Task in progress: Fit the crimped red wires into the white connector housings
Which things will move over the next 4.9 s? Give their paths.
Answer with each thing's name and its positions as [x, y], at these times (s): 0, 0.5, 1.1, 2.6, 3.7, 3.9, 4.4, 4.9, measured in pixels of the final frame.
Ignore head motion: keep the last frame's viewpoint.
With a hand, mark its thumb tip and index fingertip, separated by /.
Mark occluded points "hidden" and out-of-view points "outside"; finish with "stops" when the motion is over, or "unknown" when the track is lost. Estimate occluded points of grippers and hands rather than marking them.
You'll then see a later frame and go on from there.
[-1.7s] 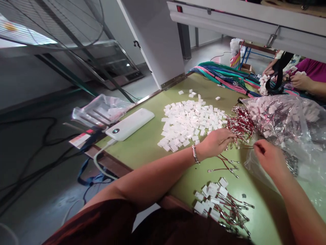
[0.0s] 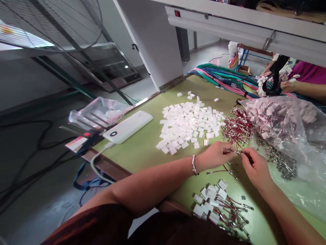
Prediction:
crimped red wire: [233, 152] [235, 154] [232, 161] hidden hidden hidden hidden hidden
crimped red wire: hidden hidden hidden [236, 157] [229, 161] [229, 161] hidden hidden
crimped red wire: hidden hidden hidden hidden hidden hidden [226, 124] [238, 135]
left hand: [235, 154]/[234, 158] [234, 156]/[233, 160] [233, 160]/[227, 162] [235, 157]/[234, 161] [230, 148]/[229, 150] [227, 144]/[234, 148] [226, 126]/[227, 128] [231, 145]/[240, 134]
right hand: [242, 156]/[240, 157] [243, 158]/[239, 160] [266, 147]/[264, 149] [241, 159]/[236, 160] [260, 150]/[259, 150] [258, 149]/[258, 151] [257, 149]/[254, 147] [240, 158]/[236, 159]

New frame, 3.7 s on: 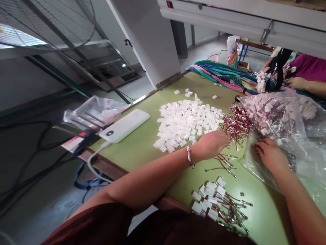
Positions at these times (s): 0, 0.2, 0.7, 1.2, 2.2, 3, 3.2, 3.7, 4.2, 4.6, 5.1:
crimped red wire: hidden hidden [224, 121] [236, 132] [233, 158] [226, 158] hidden hidden hidden hidden hidden
crimped red wire: hidden hidden hidden hidden hidden hidden hidden [230, 127] [228, 130] [231, 133] [239, 144]
left hand: [228, 145]/[228, 147] [225, 141]/[232, 145] [224, 123]/[225, 126] [229, 142]/[238, 131] [229, 157]/[228, 161] [233, 138]/[233, 133] [231, 131]/[232, 129] [229, 128]/[231, 132] [228, 132]/[231, 132] [232, 133]/[235, 135] [240, 145]/[240, 148]
right hand: [258, 147]/[257, 147] [257, 146]/[257, 148] [255, 145]/[252, 144] [238, 155]/[234, 156] [237, 160]/[239, 166] [247, 152]/[245, 156] [263, 144]/[264, 147] [260, 148]/[260, 147] [262, 147]/[260, 144] [252, 146]/[252, 150] [243, 148]/[239, 149]

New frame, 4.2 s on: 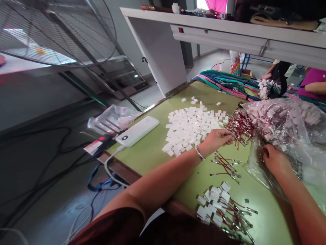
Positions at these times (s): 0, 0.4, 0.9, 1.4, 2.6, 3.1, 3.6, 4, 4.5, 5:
crimped red wire: [231, 135] [234, 138] [242, 149] [238, 156] [237, 156] [232, 159] hidden hidden hidden hidden
crimped red wire: hidden hidden hidden hidden hidden hidden [232, 144] [237, 153] [238, 165] [231, 164]
left hand: [231, 137]/[234, 138] [235, 138]/[238, 140] [243, 150]/[243, 152] [243, 150]/[240, 155] [232, 156]/[235, 163] [232, 156]/[229, 160] [232, 142]/[234, 150] [238, 155]/[237, 164] [232, 167]/[232, 170] [227, 140]/[227, 142]
right hand: [266, 152]/[264, 149] [255, 151]/[256, 155] [247, 153]/[242, 154] [241, 166]/[233, 162] [242, 158]/[244, 161] [261, 153]/[262, 156] [264, 155]/[264, 159] [247, 156]/[243, 156] [242, 164]/[243, 172] [259, 152]/[259, 158]

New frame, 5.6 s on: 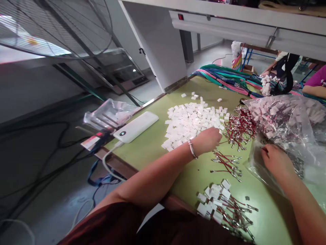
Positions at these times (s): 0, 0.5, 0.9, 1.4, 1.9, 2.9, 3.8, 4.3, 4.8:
crimped red wire: [225, 141] [230, 135] [238, 139] [242, 147] [242, 150] [241, 154] [231, 159] hidden hidden
crimped red wire: hidden hidden hidden hidden hidden hidden [234, 140] [240, 148] [241, 151]
left hand: [217, 141]/[216, 145] [228, 141]/[227, 140] [235, 139]/[236, 141] [240, 149]/[239, 152] [243, 153]/[240, 158] [240, 155]/[237, 159] [234, 142]/[236, 145] [239, 150]/[239, 154] [241, 153]/[241, 157]
right hand: [264, 151]/[264, 153] [260, 151]/[260, 153] [260, 150]/[258, 150] [254, 152]/[251, 152] [249, 155]/[246, 155] [247, 159]/[244, 162] [256, 153]/[257, 157] [253, 154]/[252, 154] [249, 156]/[245, 156]

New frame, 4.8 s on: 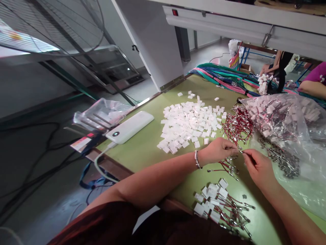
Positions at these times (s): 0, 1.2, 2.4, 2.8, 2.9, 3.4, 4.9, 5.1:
white connector housing: [206, 141] hidden [210, 142] [212, 143] [215, 146] [219, 156] [220, 168] [215, 177]
crimped red wire: hidden [223, 158] [234, 157] [232, 157] [232, 157] [231, 158] [229, 170] [228, 177]
left hand: [238, 152]/[238, 156] [217, 134]/[218, 139] [210, 145]/[209, 140] [215, 146]/[217, 143] [216, 149]/[219, 145] [223, 163]/[227, 156] [224, 178]/[224, 169] [209, 138]/[202, 140]
right hand: [246, 155]/[242, 155] [228, 165]/[222, 163] [237, 159]/[235, 160] [236, 160]/[233, 161] [236, 160]/[233, 161] [236, 161]/[233, 160] [230, 170]/[229, 175] [228, 177]/[226, 179]

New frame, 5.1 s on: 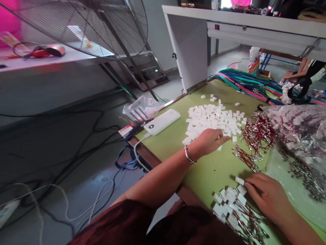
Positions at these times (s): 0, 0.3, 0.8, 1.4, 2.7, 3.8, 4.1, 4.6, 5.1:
white connector housing: [240, 181] [233, 176] stops
white connector housing: [220, 148] [220, 147] [222, 146] [234, 150] [235, 158] [236, 179] [242, 190] stops
crimped red wire: hidden hidden [246, 152] [242, 156] [242, 164] [243, 183] hidden hidden hidden
left hand: [231, 142]/[224, 143] [223, 149]/[220, 147] [221, 148]/[222, 147] [238, 148]/[237, 148] [239, 158]/[237, 157] [239, 149]/[241, 145] [226, 143]/[236, 145] [231, 143]/[231, 139] [232, 142]/[233, 139]
right hand: [248, 184]/[245, 186] [259, 167]/[256, 169] [247, 152]/[247, 155] [246, 159]/[247, 166] [246, 167]/[241, 171] [239, 176]/[240, 184] [244, 157]/[244, 160] [243, 156]/[244, 159] [248, 154]/[248, 157]

